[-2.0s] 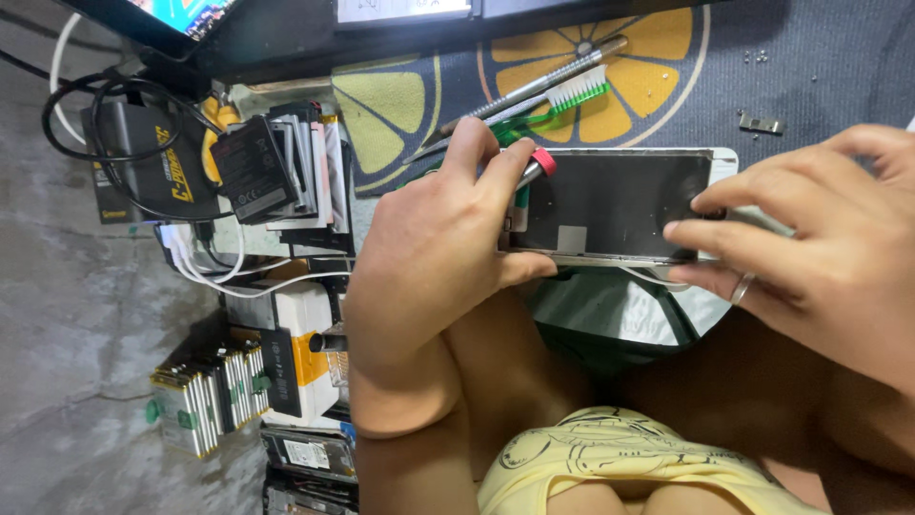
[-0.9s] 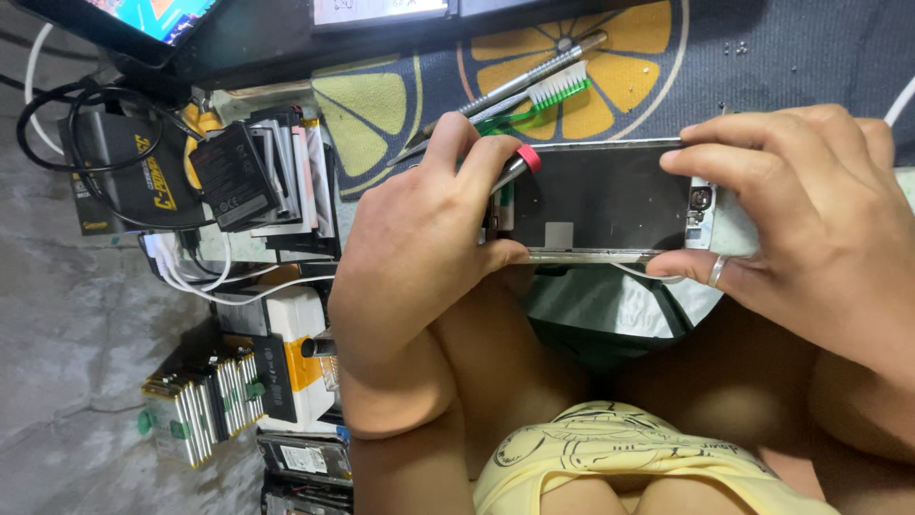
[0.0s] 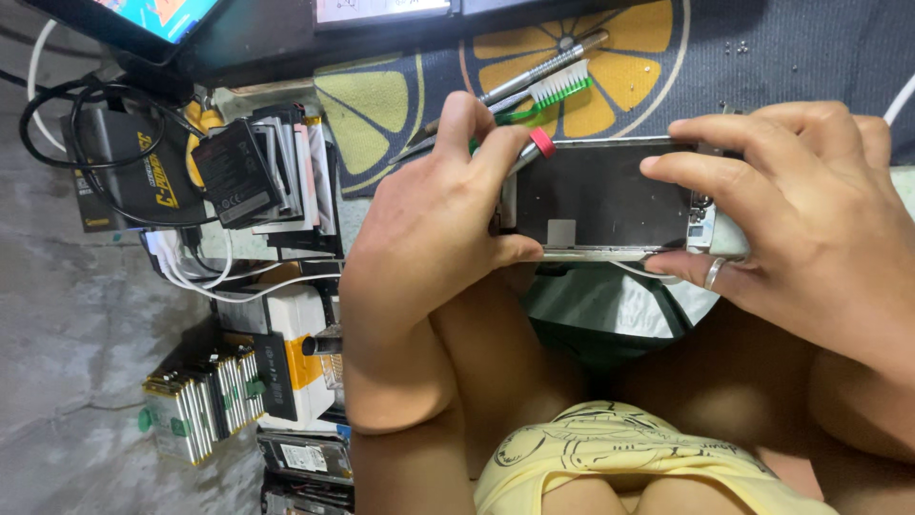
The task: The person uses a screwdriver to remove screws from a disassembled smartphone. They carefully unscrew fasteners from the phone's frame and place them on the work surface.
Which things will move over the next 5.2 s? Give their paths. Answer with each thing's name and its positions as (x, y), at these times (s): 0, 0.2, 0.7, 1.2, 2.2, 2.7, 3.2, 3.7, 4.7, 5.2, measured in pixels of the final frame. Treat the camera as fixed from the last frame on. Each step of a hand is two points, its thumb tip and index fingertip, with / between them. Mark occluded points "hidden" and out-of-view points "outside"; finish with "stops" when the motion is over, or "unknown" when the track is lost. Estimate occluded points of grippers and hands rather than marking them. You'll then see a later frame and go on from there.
red-capped precision screwdriver: (520, 159) (520, 153) (482, 167) (500, 163) (479, 163) (473, 162) (468, 165) (467, 169) (432, 262) (477, 162)
white-framed phone display assembly: (600, 197) (604, 199) (631, 158) (614, 172) (606, 175) (606, 181) (603, 183) (601, 181) (597, 270) (589, 197)
black metal display backplate: (600, 196) (601, 199) (631, 164) (619, 180) (613, 180) (613, 187) (610, 189) (603, 199) (597, 286) (603, 241)
left hand: (532, 258)/(526, 133) (525, 251)/(517, 137) (520, 178)/(499, 154) (526, 173)/(514, 136) (523, 168)/(503, 143) (522, 171)/(493, 154) (521, 186)/(491, 166) (518, 198)/(491, 168) (508, 288)/(454, 252) (510, 202)/(491, 190)
right hand: (659, 260)/(656, 164) (659, 261)/(660, 176) (688, 218)/(725, 171) (759, 181)/(752, 145) (755, 191)/(743, 161) (741, 190)/(738, 175) (734, 200)/(733, 179) (748, 200)/(740, 183) (716, 316)/(729, 303) (697, 234)/(701, 220)

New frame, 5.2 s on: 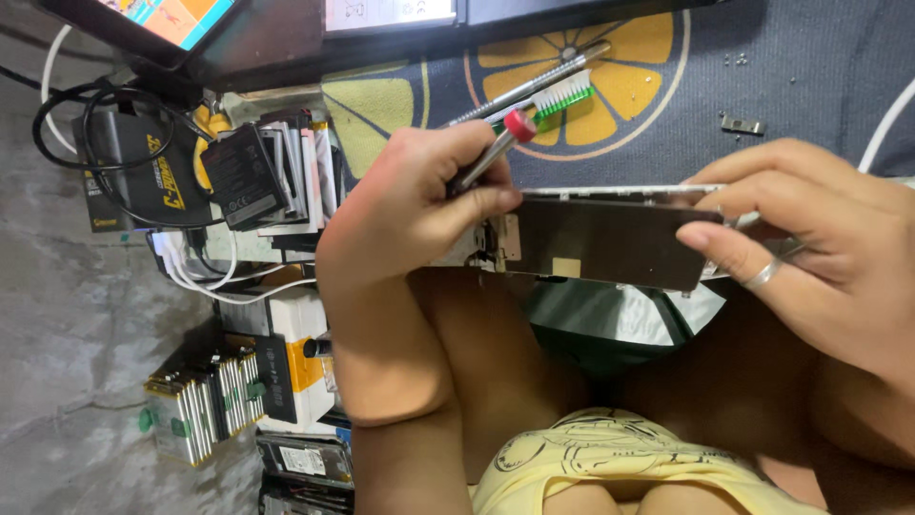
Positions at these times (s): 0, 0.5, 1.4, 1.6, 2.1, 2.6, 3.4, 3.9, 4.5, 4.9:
red-capped precision screwdriver: (483, 160) (478, 128) (469, 120) (460, 108) (487, 126) (572, 236) (565, 466) (585, 202) (572, 145) (584, 134)
white-framed phone display assembly: (593, 197) (587, 268) (555, 210) (578, 182) (603, 190) (635, 221) stops
black metal display backplate: (606, 240) (606, 216) (697, 236) (748, 191) (864, 79) (842, 66) (799, 81) (818, 129) (758, 126) (744, 126)
left hand: (515, 200)/(497, 188) (508, 163)/(502, 159) (492, 142)/(490, 133) (489, 137)/(486, 128) (501, 145)/(487, 136) (552, 246)/(547, 236) (685, 424)/(672, 401) (631, 191)/(618, 146) (611, 157)/(599, 165) (616, 149)/(603, 162)
right hand: (700, 235)/(703, 222) (687, 192)/(720, 180) (820, 202)/(793, 210) (837, 195)/(807, 202) (841, 172)/(810, 177) (865, 156)/(827, 162) (876, 138)/(837, 145) (903, 135)/(863, 142) outside (912, 84)/(908, 112)

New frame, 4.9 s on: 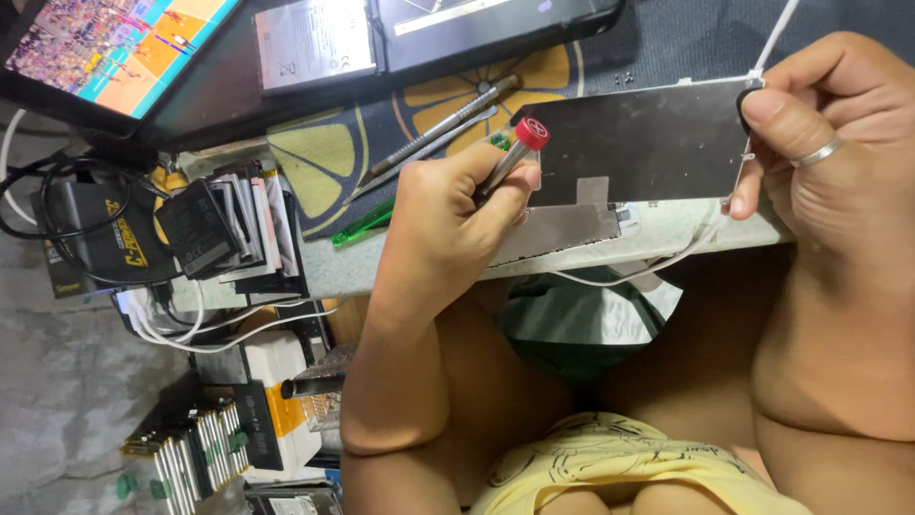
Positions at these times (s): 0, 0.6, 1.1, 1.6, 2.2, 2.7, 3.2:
red-capped precision screwdriver: (503, 167) (478, 161) (541, 237) (567, 250) (537, 253) (321, 159) (331, 122)
black metal display backplate: (636, 146) (629, 127) (645, 149) (652, 158) (650, 142) (320, 86) (321, 75)
left hand: (532, 177)/(525, 189) (494, 176)/(523, 148) (590, 253)/(543, 187) (558, 247)/(565, 192) (548, 226)/(537, 175) (370, 130)/(321, 121) (368, 96)/(307, 95)
right hand: (762, 98)/(766, 120) (741, 109)/(740, 83) (759, 130)/(757, 89) (761, 140)/(760, 95) (793, 122)/(759, 102) (840, 128)/(799, 166) (787, 136)/(772, 154)

